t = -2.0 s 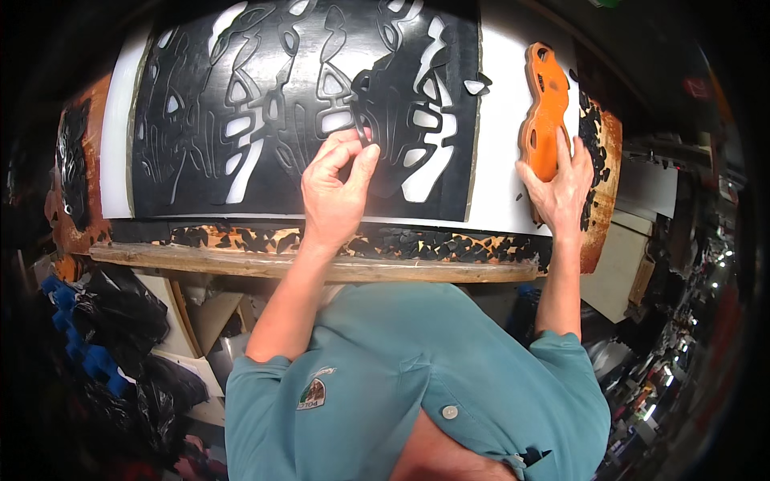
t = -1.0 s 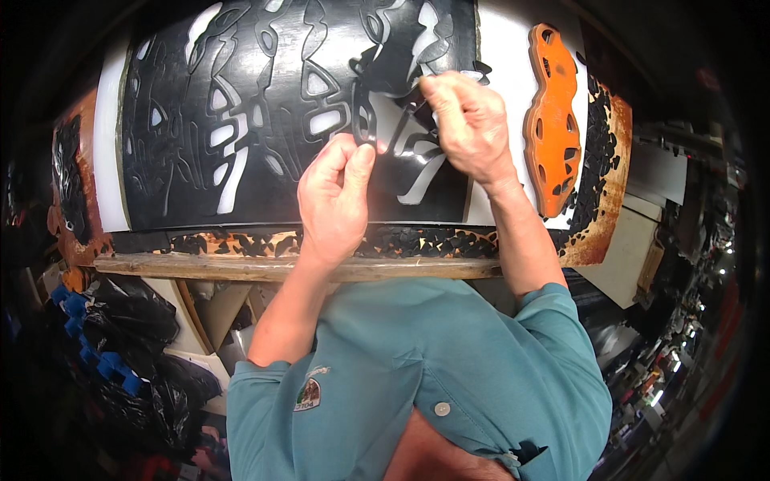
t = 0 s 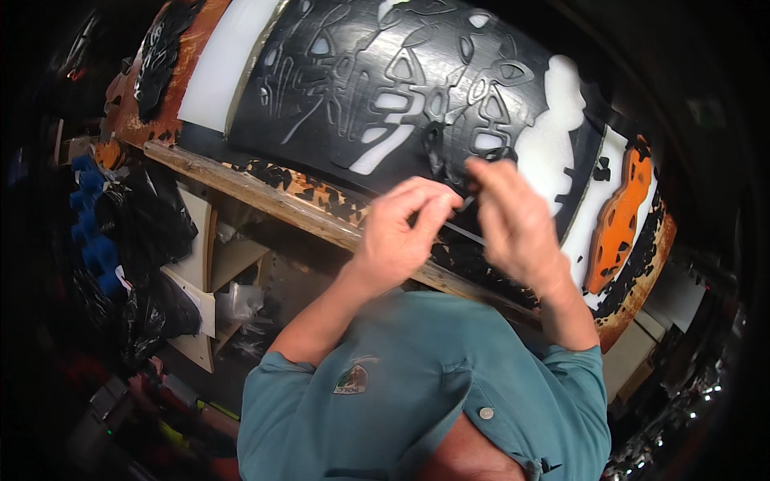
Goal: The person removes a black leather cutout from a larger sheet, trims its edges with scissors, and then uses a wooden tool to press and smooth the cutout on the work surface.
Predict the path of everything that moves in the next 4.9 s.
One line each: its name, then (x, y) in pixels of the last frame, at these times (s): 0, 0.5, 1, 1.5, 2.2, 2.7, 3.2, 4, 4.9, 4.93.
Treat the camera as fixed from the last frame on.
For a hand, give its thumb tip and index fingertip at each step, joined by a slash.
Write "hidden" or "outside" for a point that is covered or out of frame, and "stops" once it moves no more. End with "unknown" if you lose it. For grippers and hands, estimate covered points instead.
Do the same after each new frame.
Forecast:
black leather cutout: (467, 150) (320, 76) hidden hidden hidden hidden hidden hidden hidden hidden
black leather cutout: (307, 72) (307, 72) (299, 75) (326, 65) (324, 51) (316, 66) (310, 72) (314, 72) (306, 90) (309, 88)
left hand: (444, 197)/(446, 197) (258, 123)/(246, 108) (261, 116)/(275, 108) (317, 100)/(296, 83) (316, 76)/(313, 76) (298, 80)/(310, 84) (292, 97)/(315, 94) (303, 105)/(316, 115) (278, 141)/(277, 136) (274, 143)/(274, 138)
right hand: (482, 198)/(472, 157) (353, 40)/(325, 13) (280, 139)/(284, 96) (330, 69)/(338, 62) (322, 74)/(328, 57) (316, 77)/(319, 70) (306, 96)/(305, 78) (321, 97)/(319, 82) (316, 92)/(308, 91) (322, 90)/(314, 90)

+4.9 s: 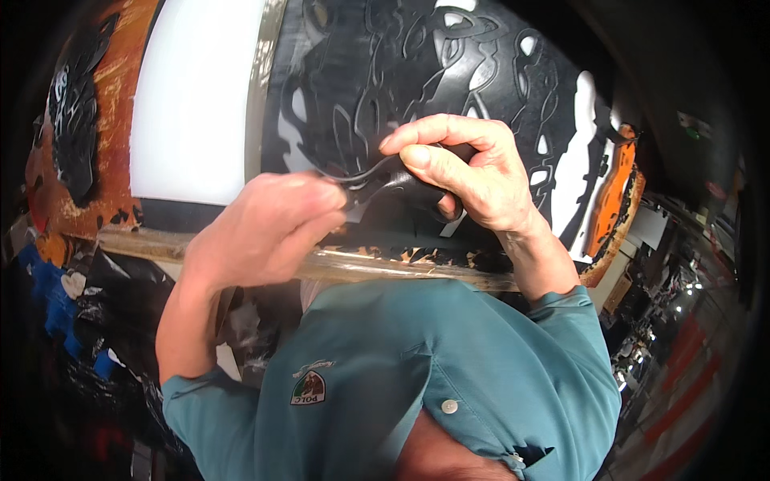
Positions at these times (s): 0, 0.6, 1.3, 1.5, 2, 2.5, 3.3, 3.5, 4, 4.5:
black leather cutout: (363, 138) (412, 112) (416, 131) (404, 138) (403, 140) (432, 140) (411, 144) (397, 137) (457, 114) (474, 116)
black leather cutout: hidden hidden hidden hidden (365, 117) (346, 172) (339, 172) (338, 166) (349, 136) (362, 113)
left hand: (329, 222)/(326, 215) (304, 222)/(302, 214) (426, 185)/(412, 164) (409, 184)/(412, 168) (397, 197)/(400, 175) (335, 224)/(343, 190) (352, 234)/(343, 208) (347, 229)/(334, 223) (335, 156)/(332, 126) (340, 148)/(343, 111)
right hand: (407, 156)/(384, 149) (478, 106)/(448, 83) (471, 160)/(445, 173) (440, 171)/(419, 179) (423, 195)/(422, 176) (455, 174)/(457, 142) (384, 233)/(376, 200) (374, 232)/(379, 211) (505, 146)/(502, 130) (394, 132)/(408, 121)

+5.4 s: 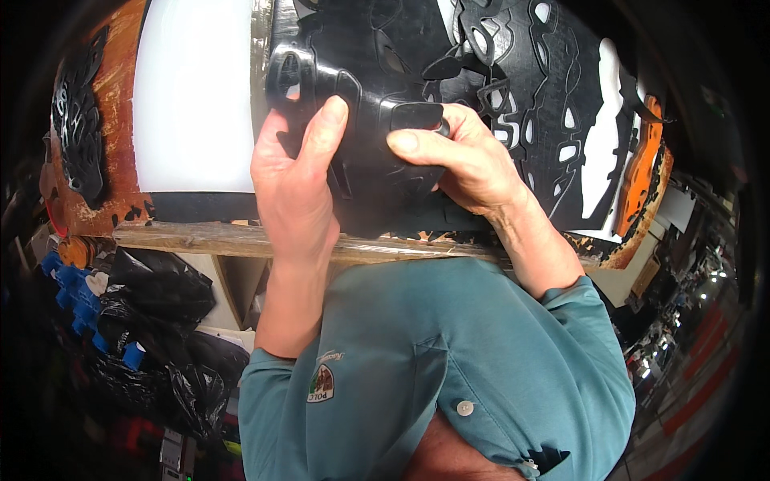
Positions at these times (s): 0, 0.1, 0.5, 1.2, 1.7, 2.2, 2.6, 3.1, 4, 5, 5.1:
black leather cutout: (355, 102) (357, 108) (349, 122) (346, 135) (342, 130) (345, 125) (341, 123) (345, 131) (337, 128) (394, 133) (396, 126)
left hand: (340, 113)/(324, 89) (361, 132)/(346, 108) (343, 145)/(340, 123) (367, 216)/(364, 178) (373, 216)/(360, 195) (373, 215)/(367, 198) (367, 227)/(351, 238) (363, 229)/(354, 209) (347, 223)/(333, 221) (380, 138)/(348, 123) (363, 129)/(341, 130)
right hand: (393, 131)/(378, 140) (395, 129)/(381, 146) (400, 129)/(389, 163) (387, 167)/(387, 142) (395, 215)/(391, 181) (408, 217)/(390, 187) (396, 188)/(388, 169) (394, 231)/(378, 184) (376, 216)/(361, 187) (414, 130)/(397, 167) (393, 124)/(403, 152)

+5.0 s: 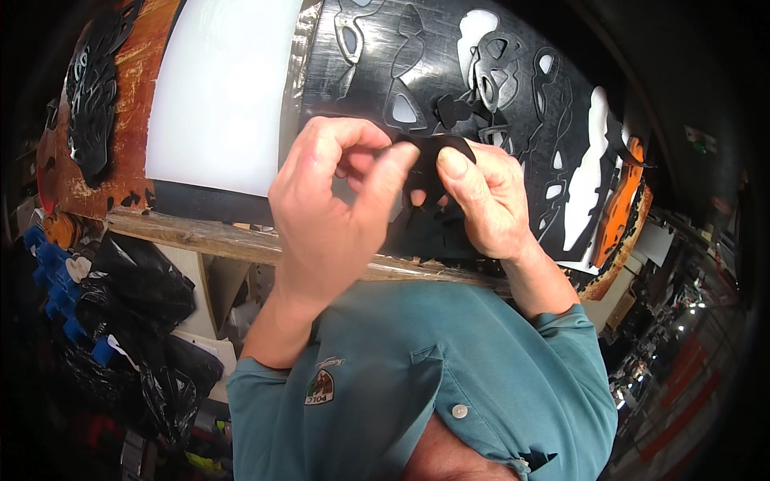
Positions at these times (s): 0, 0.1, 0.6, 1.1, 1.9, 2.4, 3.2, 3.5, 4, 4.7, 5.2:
black leather cutout: (415, 156) (416, 151) (440, 91) (484, 70) (474, 75) (459, 66) (418, 64) (412, 57) (406, 64) (375, 193) (404, 157)
left hand: (400, 160)/(375, 142) (386, 150)/(366, 148) (392, 218)/(375, 225) (334, 234)/(322, 246) (454, 119)/(454, 83) (431, 95)/(432, 82) (388, 63)/(402, 76) (390, 67)/(400, 87) (390, 67)/(395, 103) (354, 199)/(344, 189) (376, 164)/(373, 177)
right hand: (438, 155)/(413, 186) (418, 148)/(417, 175) (474, 53)/(463, 76) (560, 23)/(536, 35) (517, 40)/(477, 53) (513, 59)/(475, 106) (441, 96)/(424, 111) (455, 78)/(423, 98) (446, 81)/(419, 101) (457, 210)/(475, 204) (458, 214)/(440, 170)

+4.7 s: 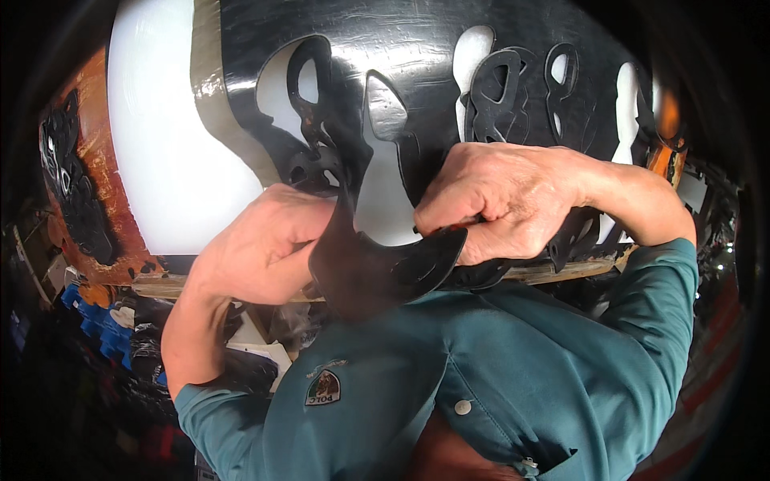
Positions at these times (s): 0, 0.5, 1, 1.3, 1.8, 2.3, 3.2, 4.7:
black leather cutout: (361, 247) (385, 197) (410, 216) (406, 280) (401, 238) (409, 303) (404, 293) (408, 264)
left hand: (339, 260)/(328, 246) (354, 214)/(355, 228) (405, 265)/(396, 262) (388, 311)/(374, 295) (401, 285)/(394, 281) (386, 328)/(373, 316) (400, 291)/(398, 281) (407, 304)/(414, 285)
right hand: (460, 245)/(481, 231) (459, 255)/(431, 205) (435, 271)/(440, 262) (455, 298)/(466, 291) (409, 282)/(431, 262) (429, 329)/(457, 314) (434, 287)/(423, 274) (457, 273)/(477, 276)

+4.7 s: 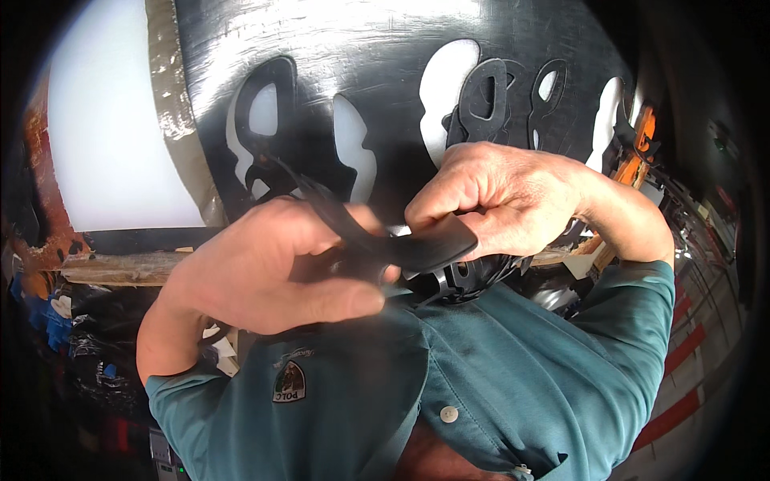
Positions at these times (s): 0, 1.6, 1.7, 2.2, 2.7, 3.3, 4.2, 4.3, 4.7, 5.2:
black leather cutout: (379, 247) (399, 213) (400, 215) (380, 189) (383, 183) (341, 210) (367, 215) (364, 229) (353, 257) (346, 224)
left hand: (378, 296)/(384, 272) (340, 242)/(364, 230) (340, 245)/(365, 231) (337, 228)/(354, 202) (344, 241)/(348, 203) (286, 274)/(289, 267) (374, 278)/(401, 258) (378, 293)/(370, 292) (331, 336)/(290, 334) (371, 290)/(341, 299)
right hand: (442, 259)/(461, 264) (457, 181)/(429, 197) (456, 184)/(430, 198) (456, 291)/(464, 244) (399, 223)/(387, 219) (425, 240)/(435, 252) (406, 287)/(413, 275) (413, 291)/(421, 277) (441, 272)/(474, 254) (386, 286)/(395, 264)

